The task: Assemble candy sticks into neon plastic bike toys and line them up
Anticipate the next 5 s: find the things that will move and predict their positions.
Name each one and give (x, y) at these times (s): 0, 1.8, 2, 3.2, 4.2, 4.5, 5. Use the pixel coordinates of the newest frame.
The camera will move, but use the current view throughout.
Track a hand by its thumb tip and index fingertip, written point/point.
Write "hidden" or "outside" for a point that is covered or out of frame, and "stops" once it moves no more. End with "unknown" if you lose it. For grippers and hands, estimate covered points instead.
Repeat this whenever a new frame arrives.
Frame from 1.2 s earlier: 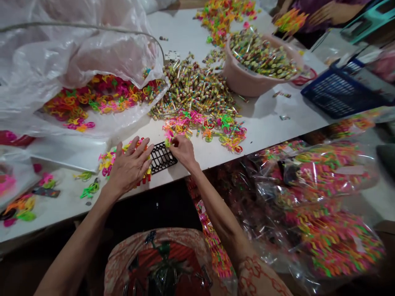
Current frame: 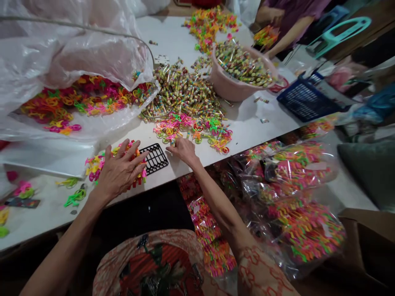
pink and yellow candy bike toy: hidden hidden (170, 133) (150, 171) hidden hidden hidden
yellow and magenta candy bike toy: hidden hidden hidden hidden (158, 142) (149, 142) (148, 147)
left hand: (142, 164)/(149, 152) (142, 164)/(145, 146) (142, 163)/(145, 145) (142, 161)/(147, 144) (142, 162)/(147, 143) (142, 162)/(147, 142) (147, 162)/(153, 143)

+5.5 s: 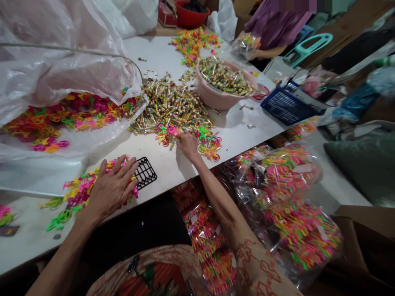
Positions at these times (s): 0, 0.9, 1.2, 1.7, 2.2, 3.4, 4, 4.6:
orange and green candy bike toy: hidden (179, 153) (161, 167) (142, 182) (146, 177) hidden hidden hidden
pink and red candy bike toy: hidden hidden hidden hidden hidden hidden (167, 154) (144, 159)
left hand: (135, 179)/(140, 163) (134, 180)/(142, 163) (132, 178)/(140, 165) (87, 168)/(109, 150) (34, 174)/(76, 155) (122, 181)/(126, 159) (137, 170)/(141, 159) (134, 169)/(140, 155)
right hand: (181, 141)/(178, 141) (186, 152)/(182, 152) (159, 173)/(159, 172) (144, 181)/(142, 185) (143, 181)/(145, 184) unknown

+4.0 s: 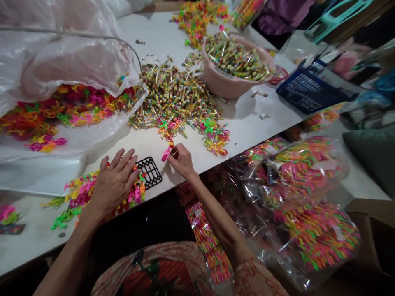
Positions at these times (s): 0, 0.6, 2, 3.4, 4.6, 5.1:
black plastic grid rack for bike toys: (122, 184) (122, 184) (115, 188) (119, 187) (121, 181) (119, 179)
pink and red candy bike toy: (169, 151) (145, 158) hidden hidden hidden hidden
pink and orange candy bike toy: hidden hidden (170, 120) (140, 162) hidden hidden
green and magenta candy bike toy: hidden hidden hidden (164, 147) (164, 155) (142, 154)
left hand: (137, 171)/(141, 158) (133, 170)/(140, 154) (101, 168)/(114, 150) (128, 167)/(134, 151) (137, 176)/(143, 160) (139, 176)/(147, 157)
right hand: (170, 156)/(170, 154) (141, 162)/(142, 163) (172, 117)/(169, 119) (140, 167)/(137, 166) (155, 161)/(158, 161) (141, 160)/(139, 160)

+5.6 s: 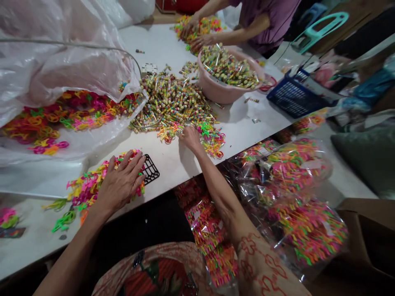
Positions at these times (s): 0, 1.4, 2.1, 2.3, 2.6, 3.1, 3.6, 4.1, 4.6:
black plastic grid rack for bike toys: (120, 180) (118, 180) (124, 178) (124, 177) (123, 175) (124, 176) (127, 188) (130, 181) (128, 180)
yellow and red candy bike toy: (165, 134) (163, 134) (159, 159) (157, 159) (157, 163) (149, 173) hidden hidden hidden
yellow and lime candy bike toy: hidden hidden hidden hidden hidden hidden (217, 149) (176, 138) (181, 136)
left hand: (142, 175)/(147, 157) (142, 173)/(150, 161) (142, 174)/(150, 160) (142, 174)/(150, 161) (142, 174)/(151, 159) (142, 174)/(149, 155) (142, 187)/(156, 170) (149, 175)/(157, 157) (149, 175)/(157, 158)
right hand: (180, 135)/(179, 135) (172, 134)/(168, 134) (158, 167)/(158, 165) (157, 167)/(157, 165) (157, 168)/(158, 167) (150, 176)/(148, 176) (219, 154)/(215, 148) (194, 143)/(190, 140) (188, 137)/(185, 139)

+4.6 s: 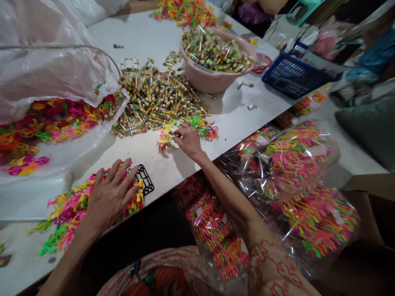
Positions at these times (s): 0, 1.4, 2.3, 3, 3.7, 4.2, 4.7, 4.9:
black plastic grid rack for bike toys: (110, 193) (111, 189) (109, 195) (108, 195) (107, 202) (110, 195) stops
yellow and lime candy bike toy: (168, 136) (142, 165) hidden hidden hidden hidden hidden hidden
candy bike toy with red wheel: (163, 143) (163, 143) (157, 151) (147, 184) hidden hidden hidden hidden
green candy bike toy with pink wheel: hidden (195, 125) (195, 125) (195, 125) (195, 125) (170, 145) (160, 153) (158, 156)
right hand: (176, 136)/(173, 138) (138, 170)/(140, 171) (162, 159)/(161, 159) (148, 187)/(144, 189) (212, 132)/(207, 130) (177, 154)/(177, 151) (161, 163)/(163, 160) (160, 161)/(159, 159)

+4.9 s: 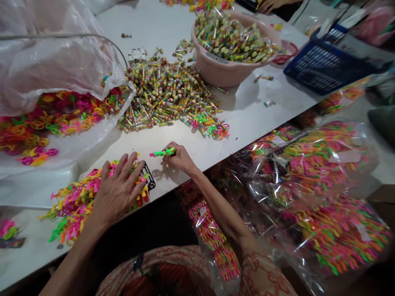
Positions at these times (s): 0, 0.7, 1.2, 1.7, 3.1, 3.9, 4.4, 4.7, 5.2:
black plastic grid rack for bike toys: (111, 191) (111, 192) (110, 189) (109, 192) (109, 189) (110, 193) (102, 196) (110, 198) (123, 195)
green candy bike toy with pink wheel: (163, 153) (148, 151) (145, 157) (140, 160) hidden hidden hidden hidden hidden
green, yellow and pink candy bike toy: hidden hidden hidden hidden (159, 170) (152, 177) hidden hidden hidden
left hand: (141, 180)/(146, 158) (141, 180)/(145, 159) (146, 182)/(145, 156) (144, 183)/(145, 159) (143, 177)/(148, 155) (143, 178)/(147, 159) (103, 177)/(106, 155) (77, 199)/(82, 188) (112, 184)/(101, 163)
right hand: (165, 159)/(164, 156) (144, 163)/(146, 160) (144, 164)/(143, 163) (142, 167)/(140, 167) (152, 178)/(156, 178) (154, 182)/(148, 178) (147, 190)/(149, 172) (135, 178)/(149, 154) (127, 168)/(145, 146)

